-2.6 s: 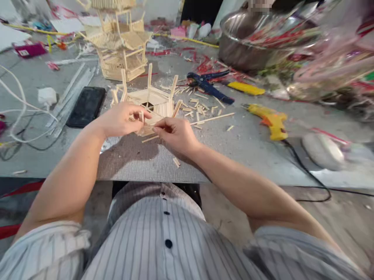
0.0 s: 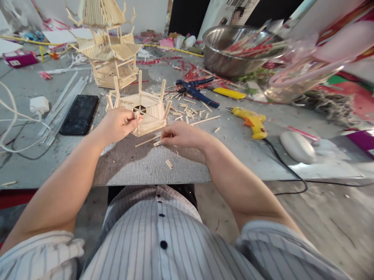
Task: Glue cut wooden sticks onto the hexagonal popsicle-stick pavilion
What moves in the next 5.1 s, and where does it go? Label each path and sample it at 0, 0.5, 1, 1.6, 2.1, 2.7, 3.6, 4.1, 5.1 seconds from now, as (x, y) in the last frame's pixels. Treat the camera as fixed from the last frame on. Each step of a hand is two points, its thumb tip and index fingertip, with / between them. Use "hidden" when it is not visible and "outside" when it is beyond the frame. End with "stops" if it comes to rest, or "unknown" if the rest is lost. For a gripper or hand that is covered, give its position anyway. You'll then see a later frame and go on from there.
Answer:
yellow hot glue gun: (251, 121) hidden hidden (205, 103) (180, 124) (182, 123) (177, 132) (172, 135) (169, 137)
right hand: (162, 142)/(164, 145) (212, 110)/(214, 113) unknown

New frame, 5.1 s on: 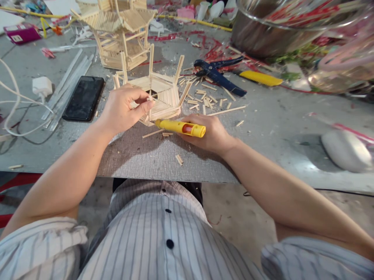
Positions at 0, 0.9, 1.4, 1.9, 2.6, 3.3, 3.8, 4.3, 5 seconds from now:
yellow hot glue gun: (182, 128) (182, 127) (182, 127) (183, 127) (190, 121) (286, 111) (287, 111) (285, 113) (285, 113)
right hand: (177, 135)/(177, 129) (177, 133)/(179, 130) (177, 133)/(180, 130) (177, 132)/(179, 130) (182, 129)/(183, 124) (281, 96)/(277, 113) (278, 98)/(307, 106) (227, 108)/(222, 112) (172, 116)/(173, 115)

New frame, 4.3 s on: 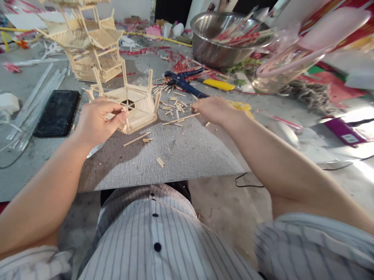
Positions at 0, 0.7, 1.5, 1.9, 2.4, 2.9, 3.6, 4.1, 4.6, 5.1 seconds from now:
right hand: (197, 113)/(194, 116) (149, 125)/(150, 124) (138, 133)/(137, 132) unknown

